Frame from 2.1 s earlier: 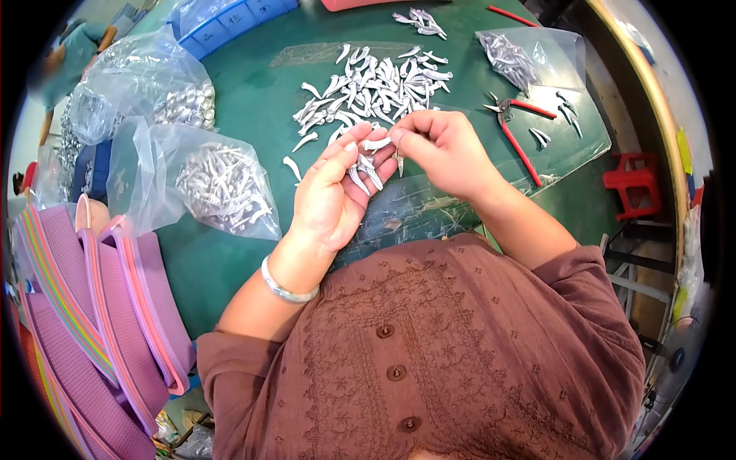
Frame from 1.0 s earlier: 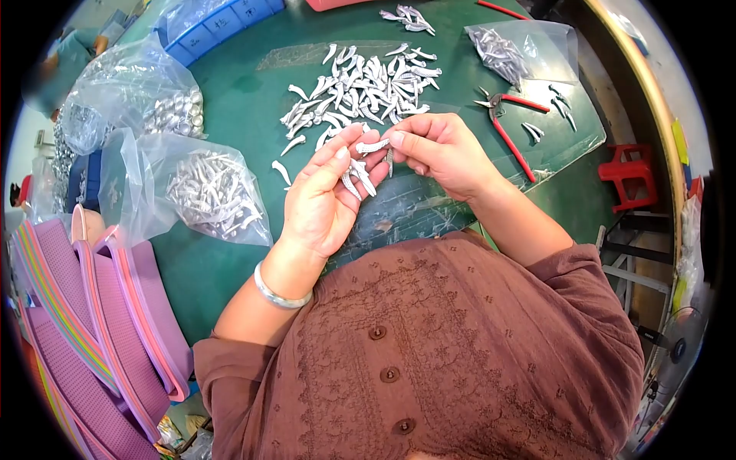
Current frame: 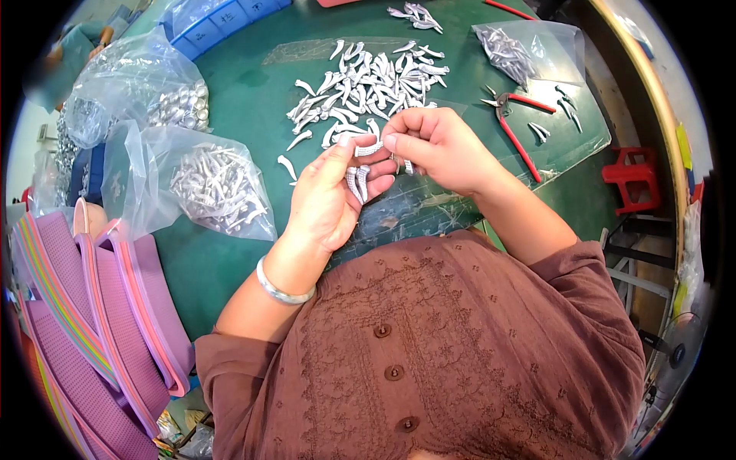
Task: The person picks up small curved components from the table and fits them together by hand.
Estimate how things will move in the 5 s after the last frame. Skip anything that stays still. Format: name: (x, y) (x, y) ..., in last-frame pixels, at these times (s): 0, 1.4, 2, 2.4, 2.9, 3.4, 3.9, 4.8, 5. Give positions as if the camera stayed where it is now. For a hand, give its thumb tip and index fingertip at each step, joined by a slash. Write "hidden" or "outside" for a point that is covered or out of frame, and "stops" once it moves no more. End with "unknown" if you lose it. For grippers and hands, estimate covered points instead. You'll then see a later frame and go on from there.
bunch of curved silver components: (358, 182) (359, 183) (362, 179) (296, 200) (111, 180) hidden hidden hidden hidden
pile of curved silver components: (369, 84) (369, 84) (369, 84) (369, 84) (359, 91) (357, 115) (373, 107) (353, 119) (353, 119)
left hand: (347, 139)/(373, 139) (349, 140)/(371, 143) (341, 142)/(372, 143) (263, 163)/(296, 159) (88, 155)/(107, 144) (323, 239)/(311, 210) (354, 220)/(354, 200) (309, 234)/(306, 222) (291, 225)/(293, 210)
right hand: (388, 140)/(384, 145) (395, 143)/(392, 150) (394, 123)/(382, 124) (336, 166)/(312, 156) (381, 61)/(366, 40) (364, 128)/(342, 101) (292, 163)/(299, 149) (290, 157)/(286, 155) (289, 172)/(289, 165)

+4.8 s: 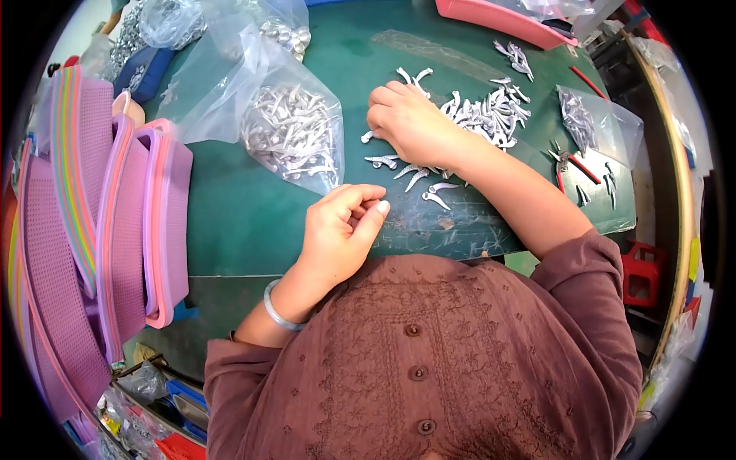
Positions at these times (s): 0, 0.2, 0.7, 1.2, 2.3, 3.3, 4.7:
curved silver component: (368, 136) (374, 141) (386, 163) (394, 169) (366, 175) (371, 223) hidden
curved silver component: hidden hidden hidden hidden (411, 153) (396, 178) (396, 172)
left hand: (381, 205)/(381, 193) (372, 189)/(376, 177) (379, 178)/(385, 164) (380, 179)/(381, 160) (348, 177)/(360, 164) (383, 182)/(394, 176) unknown
right hand: (382, 130)/(380, 126) (388, 141)/(391, 135) (405, 168)/(409, 161) (415, 170)/(404, 143) (416, 156)/(410, 147) (400, 186)/(391, 152) (414, 175)/(405, 158)

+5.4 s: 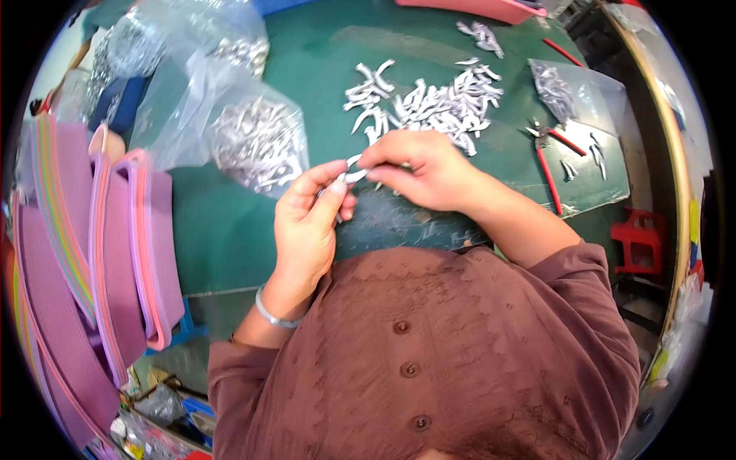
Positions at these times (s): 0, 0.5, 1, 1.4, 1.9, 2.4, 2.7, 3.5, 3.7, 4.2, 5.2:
curved silver component: (338, 216) (343, 221) (349, 221) (355, 220) (362, 220) (361, 219) (358, 219) (357, 217) (356, 218) (355, 221) (367, 242)
curved silver component: (357, 176) (489, 39) hidden hidden hidden hidden hidden hidden hidden hidden hidden
curved silver component: hidden hidden hidden (413, 118) (386, 156) (385, 161) (381, 172) (382, 175) (381, 176) (381, 180) hidden
left hand: (340, 183)/(343, 165) (343, 187)/(353, 173) (349, 191)/(357, 178) (353, 190)/(364, 181) (371, 181)/(385, 175) (368, 178)/(383, 174) (365, 177)/(373, 171) (362, 180)/(369, 169) (361, 180)/(368, 170) (361, 183)/(367, 174) (379, 204)/(390, 203)
right hand: (376, 174)/(368, 162) (491, 41)/(491, 38) (435, 110)/(431, 102) (430, 123)/(425, 119) (399, 145)/(392, 144) (399, 161)/(391, 155) (401, 175)/(389, 164) (407, 177)/(389, 151) (407, 177)/(389, 151) (410, 180)/(392, 155) (417, 199)/(422, 193)

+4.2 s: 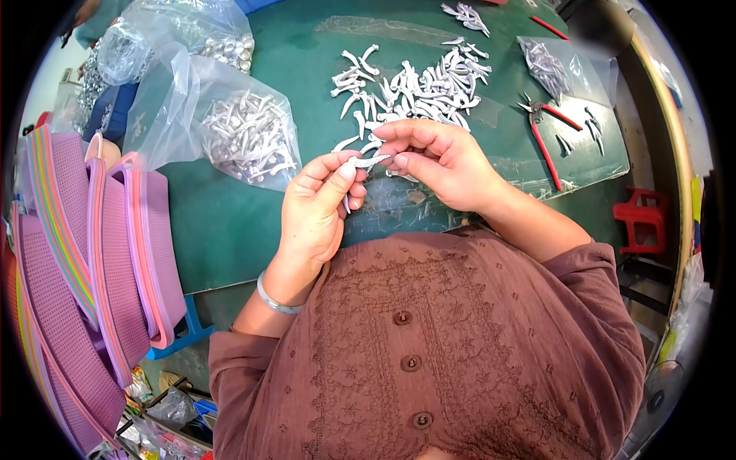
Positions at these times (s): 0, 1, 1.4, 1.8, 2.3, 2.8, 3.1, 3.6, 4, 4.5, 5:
curved silver component: (346, 204) (360, 225) (362, 226) (362, 226) (365, 227) (366, 227) (366, 227) (364, 222) (367, 220) (365, 218) (357, 219)
left hand: (349, 165)/(355, 156) (369, 185)/(381, 184) (372, 184)/(382, 184) (372, 185)/(383, 185) (375, 185)/(388, 184) (379, 186)/(389, 184) (379, 186)/(388, 182) (369, 182)/(382, 177) (371, 184)/(381, 169) (369, 183)/(380, 168) unknown
right hand: (399, 159)/(379, 135) (408, 178)/(413, 172) (408, 182)/(412, 173) (409, 182)/(413, 173) (410, 182)/(413, 176) (411, 178)/(415, 174) (410, 180)/(414, 173) (410, 179)/(417, 173) (414, 183)/(414, 180) (416, 178)/(409, 152) (415, 178)/(407, 148)

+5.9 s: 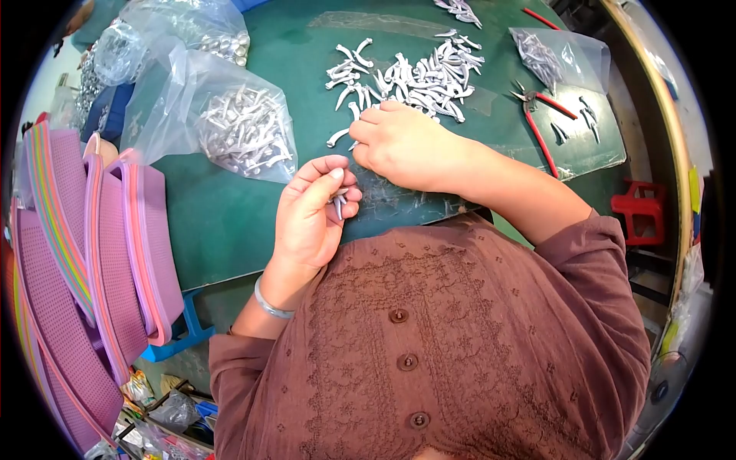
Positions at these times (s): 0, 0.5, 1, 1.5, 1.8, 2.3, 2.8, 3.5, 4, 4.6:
curved silver component: (338, 207) (358, 212) (356, 210) (361, 204) (363, 201) (360, 197) (364, 206) (375, 213) (374, 216) hidden
curved silver component: (340, 192) (368, 196) (366, 194) hidden hidden hidden hidden hidden hidden hidden
curved silver component: hidden (372, 148) (375, 149) (418, 129) (636, 72) hidden hidden hidden hidden hidden
curved silver component: hidden hidden hidden hidden (431, 128) (431, 128) (426, 132) (416, 149) (402, 165) (397, 163)
left hand: (334, 169)/(342, 164) (363, 170)/(380, 167) (360, 168)/(375, 166) (369, 170)/(380, 164) (367, 179)/(377, 160) (361, 164)/(375, 160) (368, 172)/(381, 161) (392, 172)/(400, 173) (389, 170)/(401, 174) (384, 172)/(391, 165)
right hand: (375, 162)/(375, 157) (382, 129)/(375, 125) (392, 138)/(385, 131) (436, 122)/(432, 114) (643, 78)/(646, 74) (450, 128)/(460, 118) (442, 140)/(439, 130) (435, 152)/(439, 146) (423, 170)/(425, 163) (422, 167)/(418, 159)

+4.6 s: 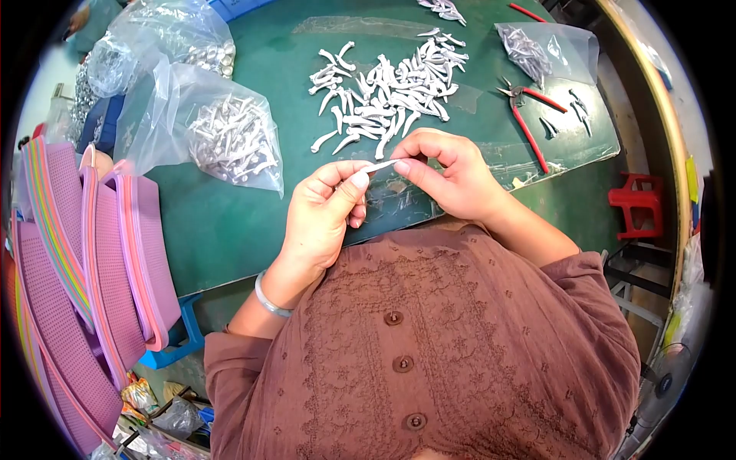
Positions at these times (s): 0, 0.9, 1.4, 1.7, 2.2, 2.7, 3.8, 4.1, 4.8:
curved silver component: (378, 166) (378, 168) (368, 172) (333, 186) hidden hidden hidden hidden hidden
curved silver component: (383, 145) (383, 145) (383, 145) (383, 146) (377, 153) (376, 161) (377, 170) (377, 170) (338, 183)
left hand: (364, 175)/(372, 168) (366, 179)/(369, 158) (345, 174)/(358, 164) (317, 172)/(335, 163) (349, 172)/(365, 171) (353, 173)/(367, 174) (356, 175)/(364, 166) (355, 175)/(363, 166) (320, 168)/(342, 170)
right hand: (402, 168)/(398, 161) (408, 165)/(402, 161) (401, 179)/(394, 172) (403, 139)/(392, 134) (396, 153)/(392, 148) (397, 161)/(395, 153) (399, 167)/(401, 158) (396, 169)/(398, 154) (406, 131)/(400, 126)

